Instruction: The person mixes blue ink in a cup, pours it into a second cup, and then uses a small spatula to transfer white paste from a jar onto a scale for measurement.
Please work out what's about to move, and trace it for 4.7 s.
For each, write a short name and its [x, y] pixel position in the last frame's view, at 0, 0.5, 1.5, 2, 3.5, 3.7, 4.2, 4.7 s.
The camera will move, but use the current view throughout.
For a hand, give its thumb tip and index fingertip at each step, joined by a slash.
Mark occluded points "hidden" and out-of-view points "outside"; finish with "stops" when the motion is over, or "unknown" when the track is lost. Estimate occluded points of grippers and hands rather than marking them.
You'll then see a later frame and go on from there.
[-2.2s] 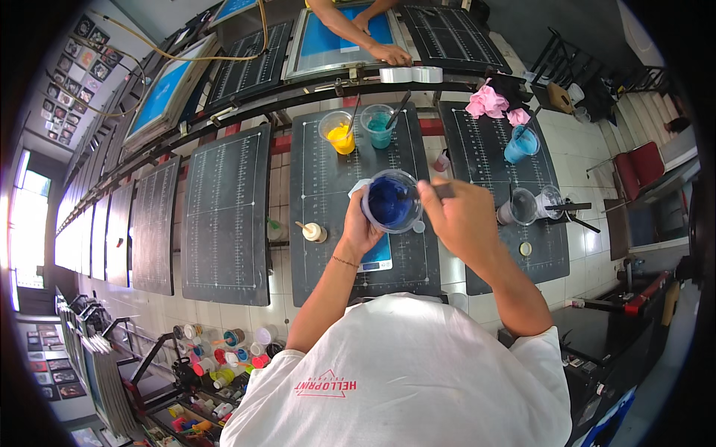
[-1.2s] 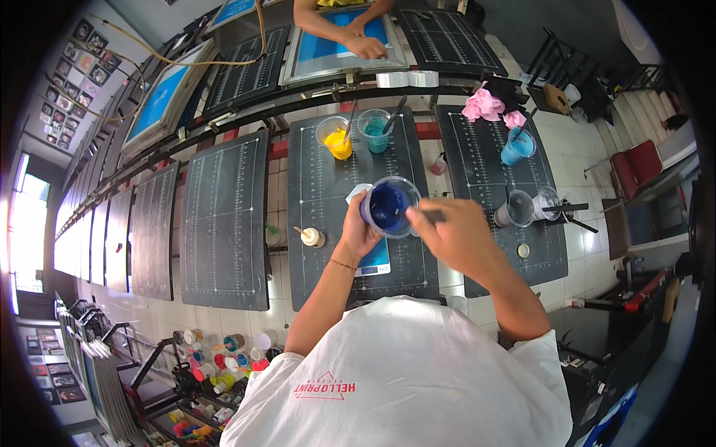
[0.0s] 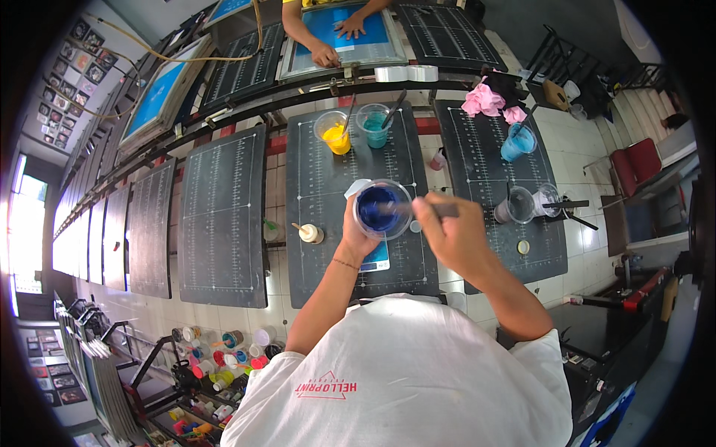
long dark mixing spatula: [416, 209] [424, 202] [418, 211] [421, 200] [410, 217] [403, 232] [403, 225] [409, 214]
right hand: [412, 207]/[428, 219] [420, 197]/[434, 212] [417, 202]/[428, 218] [418, 205]/[425, 214] [405, 217]/[422, 219] [399, 226]/[417, 226] [402, 217]/[415, 222] [408, 209]/[419, 214]

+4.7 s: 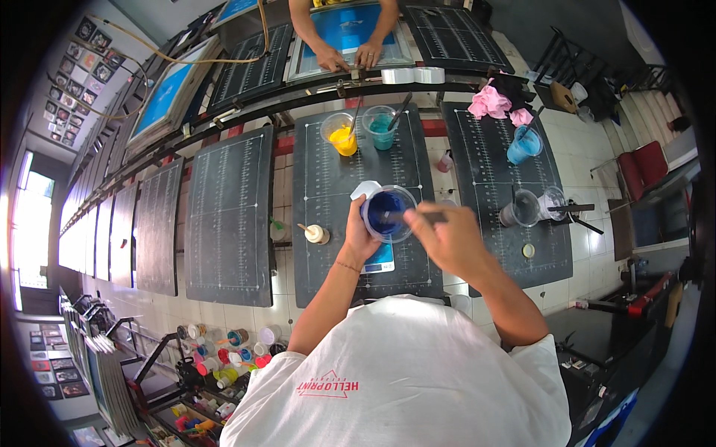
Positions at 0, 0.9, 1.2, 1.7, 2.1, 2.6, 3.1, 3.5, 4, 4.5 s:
clear cup of dark blue ink: [389, 215] [395, 210] [392, 210] [391, 210] [396, 213] [390, 225] [387, 235] [399, 217] [411, 217] [414, 217]
long dark mixing spatula: [413, 217] [418, 221] [415, 221] [416, 212] [419, 224] [420, 231] [422, 237] [412, 247] [440, 219] [440, 224]
left hand: [363, 194]/[389, 191] [362, 194]/[388, 191] [363, 193]/[388, 191] [363, 193]/[387, 190] [367, 193]/[392, 191] [382, 205]/[408, 202] [386, 206]/[420, 204] [396, 213]/[421, 221] [400, 204]/[421, 223] [393, 201]/[416, 211]
right hand: [411, 211]/[423, 217] [414, 210]/[424, 221] [418, 205]/[428, 216] [419, 210]/[425, 218] [417, 209]/[429, 220] [410, 230]/[432, 236] [414, 246]/[443, 249] [415, 268]/[439, 252] [437, 233]/[456, 221] [440, 217]/[464, 219]

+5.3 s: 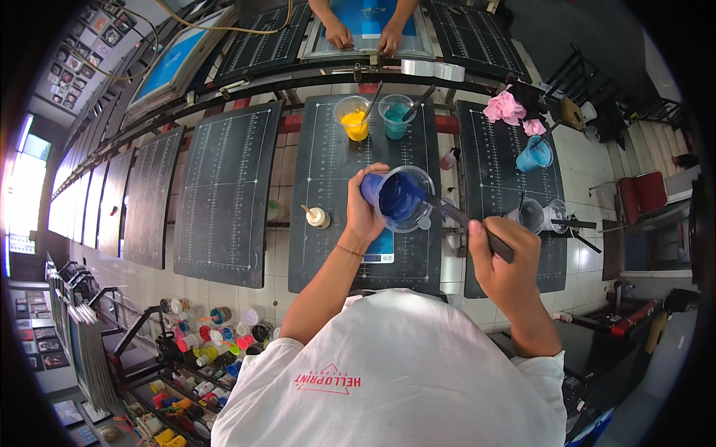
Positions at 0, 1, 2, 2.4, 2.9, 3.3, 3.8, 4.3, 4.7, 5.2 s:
clear cup of dark blue ink: [401, 198] [396, 197] [403, 223] [412, 226] [412, 219] [408, 214] [416, 207] [415, 214] [411, 204] [407, 203]
long dark mixing spatula: [459, 217] [455, 259] [455, 247] [455, 242] [446, 233] [461, 223] [468, 235] [473, 215] [466, 207] [455, 207]
left hand: [361, 171]/[384, 169] [355, 170]/[378, 162] [407, 230]/[427, 207] [409, 212]/[428, 217] [403, 200]/[427, 209] [397, 195]/[426, 206] [397, 189]/[428, 210] [392, 191]/[418, 211] [381, 182]/[411, 194] [374, 183]/[405, 180]
right hand: [461, 233]/[479, 252] [448, 252]/[467, 273] [463, 277]/[476, 248] [457, 263]/[462, 239] [454, 251]/[468, 228] [454, 239]/[471, 228] [460, 246]/[476, 232] [474, 213]/[489, 206] [460, 219]/[479, 225] [448, 215]/[460, 224]

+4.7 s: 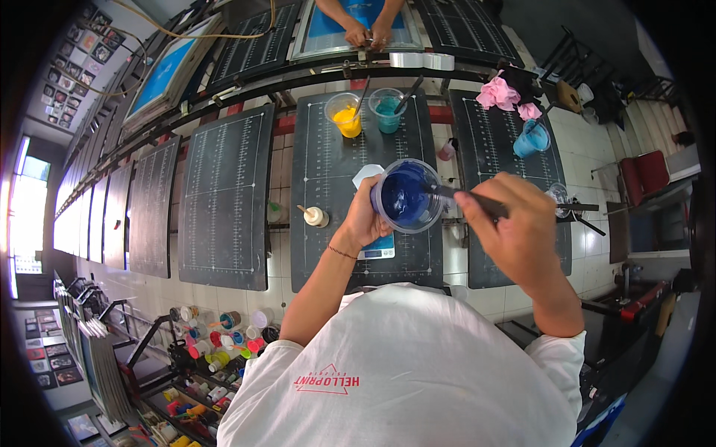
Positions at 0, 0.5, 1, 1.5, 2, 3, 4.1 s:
clear cup of dark blue ink: [408, 197] [404, 196] [404, 200] [400, 201] [399, 201] [409, 204] [496, 140]
long dark mixing spatula: [459, 196] [449, 197] [447, 217] [439, 219] [448, 204] [467, 189] [486, 134]
left hand: [376, 177]/[407, 187] [369, 178]/[401, 173] [369, 180]/[399, 177] [367, 179]/[396, 178] [370, 180]/[399, 179] [387, 183]/[415, 183] [498, 158]/[489, 134]
right hand: [453, 208]/[474, 214] [442, 205]/[455, 214] [437, 209]/[451, 216] [437, 214]/[450, 219] [436, 211]/[448, 214] [479, 195]/[488, 204] [492, 300]/[493, 308]

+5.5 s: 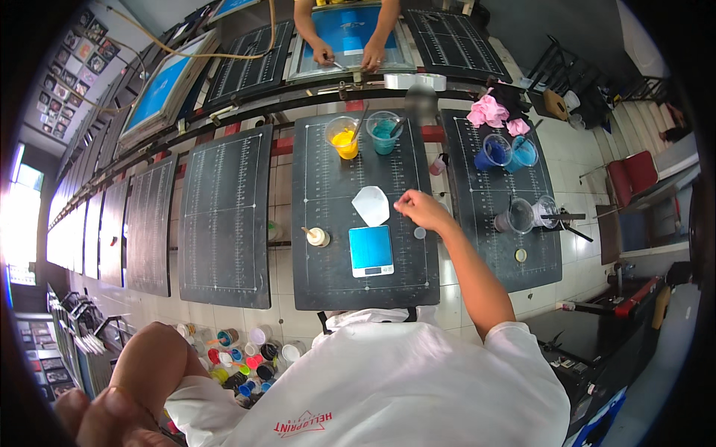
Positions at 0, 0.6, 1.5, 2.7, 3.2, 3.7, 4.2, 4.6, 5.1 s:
white piece of paper: [371, 206] [371, 205] [391, 232] [337, 220] [334, 209] stops
blue-topped digital scale: [371, 251] [371, 251] [370, 250] [368, 233] [366, 233] [367, 218] stops
right hand: [395, 206]/[402, 206] [388, 199]/[395, 195] [422, 220]/[425, 218] [370, 205]/[371, 199] [392, 212]/[396, 205] [397, 228]/[397, 217] [392, 230]/[394, 213] [395, 228]/[395, 211] [393, 220]/[392, 203]

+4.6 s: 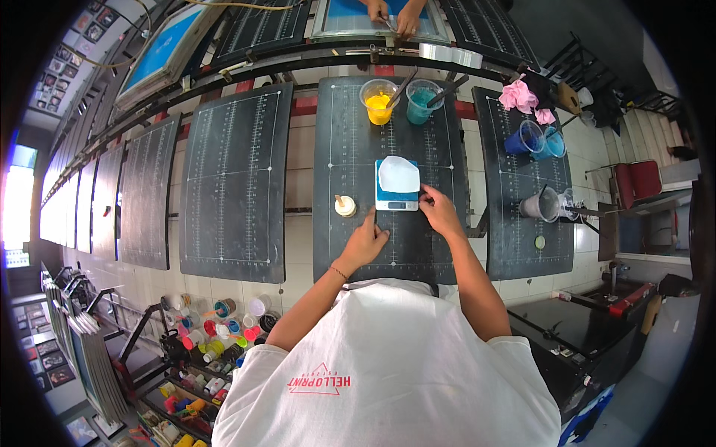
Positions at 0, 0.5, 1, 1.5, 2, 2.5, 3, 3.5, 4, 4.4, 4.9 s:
white piece of paper: [398, 174] [398, 174] [398, 174] [405, 184] [404, 185] [404, 192] [405, 186] [395, 183] stops
left hand: [387, 234]/[372, 208] [386, 235]/[374, 208] [385, 234]/[374, 209] [384, 234]/[373, 208] [385, 230]/[372, 205] [386, 231]/[372, 208] [325, 294]/[337, 279] outside outside outside [381, 249]/[378, 259]
right hand: [422, 203]/[422, 185] [421, 194]/[419, 176] [417, 206]/[421, 187] [416, 205]/[421, 191] [418, 188]/[422, 176] [417, 189]/[422, 184] [423, 185]/[421, 190] [416, 191]/[415, 198] [437, 187]/[434, 197] [437, 197]/[434, 204] [413, 187]/[416, 195]

